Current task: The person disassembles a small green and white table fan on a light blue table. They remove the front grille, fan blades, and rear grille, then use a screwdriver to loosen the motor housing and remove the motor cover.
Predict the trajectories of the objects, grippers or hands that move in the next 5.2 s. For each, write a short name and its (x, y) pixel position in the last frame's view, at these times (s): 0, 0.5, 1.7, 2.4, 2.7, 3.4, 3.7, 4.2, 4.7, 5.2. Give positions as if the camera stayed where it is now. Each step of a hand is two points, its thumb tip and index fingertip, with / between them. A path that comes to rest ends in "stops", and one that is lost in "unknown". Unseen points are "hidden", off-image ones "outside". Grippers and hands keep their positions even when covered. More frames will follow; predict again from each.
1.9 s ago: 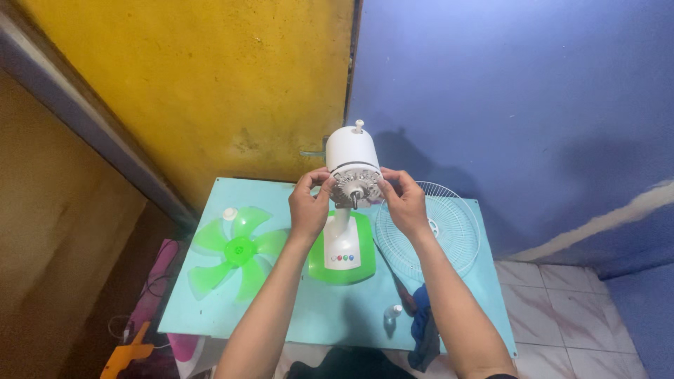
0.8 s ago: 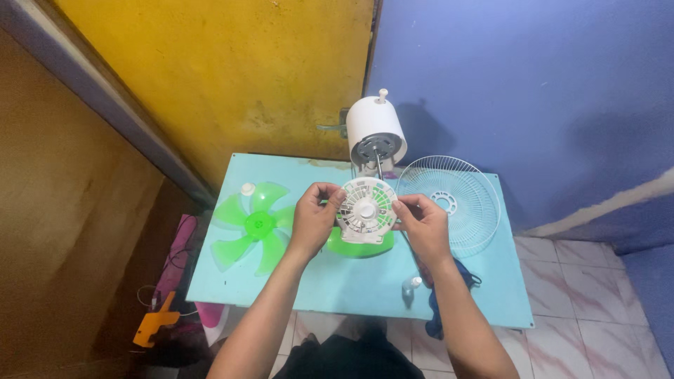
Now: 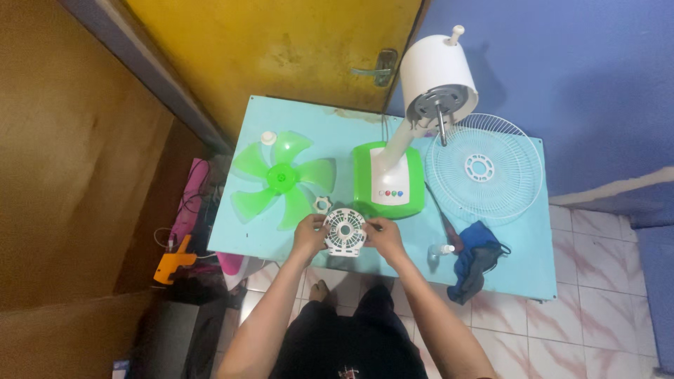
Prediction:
round white vented motor cover: (345, 231) (339, 228) (347, 223) (314, 231) (304, 200) (332, 120) (335, 127) (330, 131) stops
small white blade cap: (268, 138) (268, 138) (268, 138) (268, 138) (268, 138) (268, 138) (268, 138) (288, 156) (309, 175) (331, 194)
left hand: (329, 226)/(326, 218) (328, 228)/(324, 221) (354, 247)/(332, 197) (327, 249)/(296, 213) (321, 217)/(284, 186) (348, 134)/(313, 109) (351, 139)/(318, 115) (273, 140)/(274, 135) (271, 138)/(271, 136) (331, 202)/(325, 194)
right hand: (364, 224)/(363, 223) (357, 222)/(356, 222) (355, 208)/(342, 207) (352, 222)/(346, 218) (349, 211)/(349, 211) (349, 178)/(350, 177) (347, 179)/(350, 179) (347, 184)/(348, 184) (349, 185)/(350, 184) (349, 203)/(347, 202)

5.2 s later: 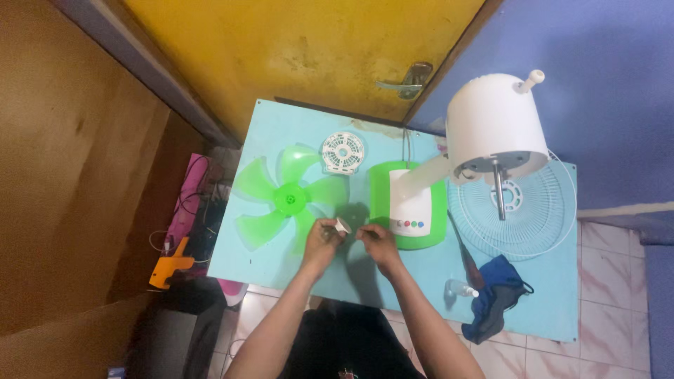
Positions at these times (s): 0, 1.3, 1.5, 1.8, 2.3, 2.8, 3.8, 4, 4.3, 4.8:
small white blade cap: (342, 225) (352, 244) (355, 244) (356, 244) (354, 245) (355, 244) (352, 243) (350, 241) (353, 242) (355, 238)
left hand: (341, 234)/(335, 224) (349, 250)/(345, 241) (349, 251)/(345, 241) (349, 251)/(345, 242) (349, 251)/(346, 243) (349, 251)/(346, 243) (345, 246)/(344, 247) (345, 245)/(342, 246) (346, 245)/(343, 246) (346, 241)/(342, 236)
right hand: (361, 233)/(359, 231) (358, 244)/(356, 237) (368, 245)/(364, 238) (364, 245)/(366, 240) (359, 240)/(360, 236) (363, 249)/(363, 240) (372, 242)/(370, 240) (361, 254)/(358, 250) (360, 253)/(362, 248) (359, 252)/(363, 241)

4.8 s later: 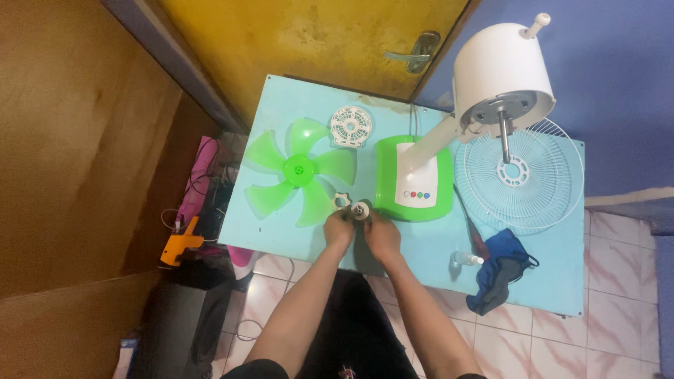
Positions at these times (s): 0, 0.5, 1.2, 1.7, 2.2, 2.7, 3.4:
white table fan motor head: (503, 78) (503, 78) (503, 78) (504, 85) (513, 84) (510, 103) (510, 112)
left hand: (352, 212)/(348, 209) (356, 216)/(350, 218) (464, 118)/(448, 94) (482, 135)/(458, 109) (498, 145)/(488, 128) (447, 116)/(441, 113) (443, 106)/(438, 112)
right hand: (365, 223)/(369, 213) (391, 223)/(399, 215) (530, 143)/(545, 116) (528, 144)/(535, 118) (514, 155)/(519, 134) (519, 168)/(522, 151) (475, 241)/(478, 242)

